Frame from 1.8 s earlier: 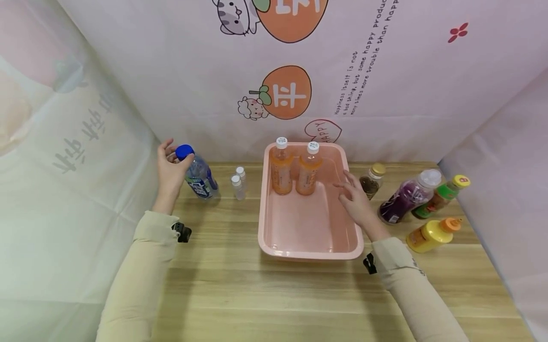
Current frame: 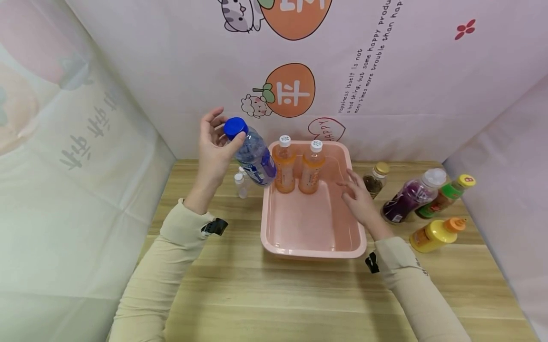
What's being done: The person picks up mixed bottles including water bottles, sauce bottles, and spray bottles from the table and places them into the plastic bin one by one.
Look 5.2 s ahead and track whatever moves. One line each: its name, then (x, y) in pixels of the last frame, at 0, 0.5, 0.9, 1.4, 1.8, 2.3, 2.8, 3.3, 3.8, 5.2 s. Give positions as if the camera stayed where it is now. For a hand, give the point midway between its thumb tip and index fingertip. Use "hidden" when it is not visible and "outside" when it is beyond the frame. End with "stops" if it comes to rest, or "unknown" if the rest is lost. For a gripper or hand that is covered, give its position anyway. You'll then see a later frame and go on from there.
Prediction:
blue-capped water bottle: (253, 156) (273, 156) (280, 165) (283, 172) (284, 178) (285, 184) (285, 188) stops
left hand: (239, 121) (259, 124) (276, 137) (283, 148) (286, 156) (289, 162) (290, 164) stops

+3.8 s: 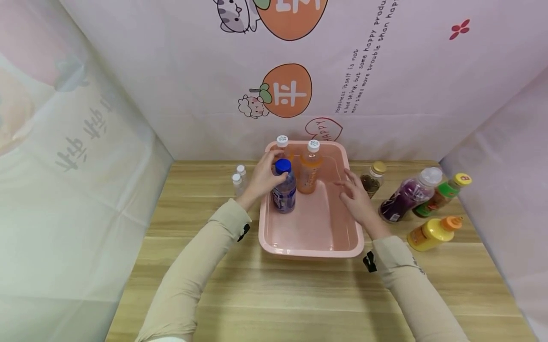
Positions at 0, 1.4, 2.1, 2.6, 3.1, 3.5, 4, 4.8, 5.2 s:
left hand: (291, 163) (290, 167) (282, 162) (255, 157) (234, 165) (238, 172) (238, 174) stops

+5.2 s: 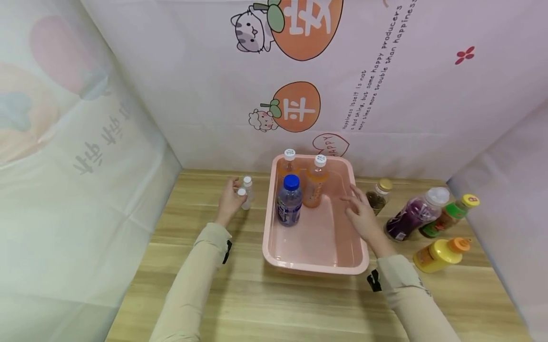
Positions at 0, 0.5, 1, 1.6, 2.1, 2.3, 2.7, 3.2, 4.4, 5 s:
small clear bottle with white cap: (244, 199) (242, 200) (240, 194) (244, 184) (256, 178) (260, 177) (276, 182) (291, 198) (288, 221) (288, 222)
left hand: (247, 187) (244, 186) (240, 181) (243, 168) (257, 160) (263, 158) (277, 161) (299, 177) (301, 211) (302, 213)

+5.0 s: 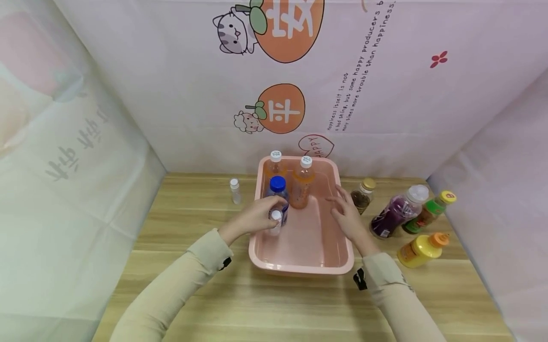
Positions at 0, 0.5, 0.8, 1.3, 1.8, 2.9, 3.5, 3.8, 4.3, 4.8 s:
left hand: (289, 213) (292, 218) (293, 218) (289, 217) (287, 221) (288, 222) (279, 196) (256, 177) (234, 178) (236, 186)

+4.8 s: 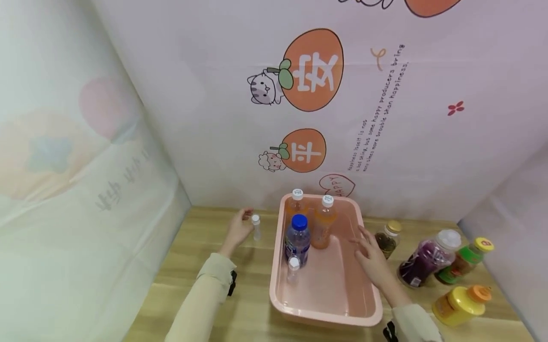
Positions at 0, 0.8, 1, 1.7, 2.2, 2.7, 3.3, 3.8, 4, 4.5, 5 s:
small clear bottle with white cap: (256, 227) (256, 227) (256, 227) (260, 228) (260, 229) (256, 231) (261, 215) (268, 209) (272, 208) (286, 212) (307, 229)
left hand: (258, 217) (260, 216) (259, 216) (263, 218) (262, 218) (258, 216) (262, 200) (270, 192) (275, 191) (290, 194) (318, 212)

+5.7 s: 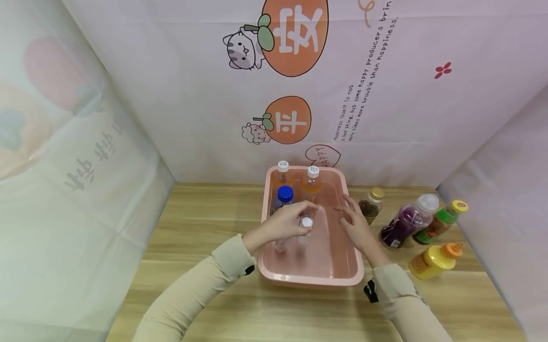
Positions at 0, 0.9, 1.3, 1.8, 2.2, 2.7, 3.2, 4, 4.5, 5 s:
small clear bottle with white cap: (305, 231) (297, 237) (298, 237) (297, 238) (295, 239) stops
left hand: (320, 219) (312, 227) (313, 227) (311, 227) (309, 228) (308, 228) (310, 228) (282, 200) (277, 203) (275, 203)

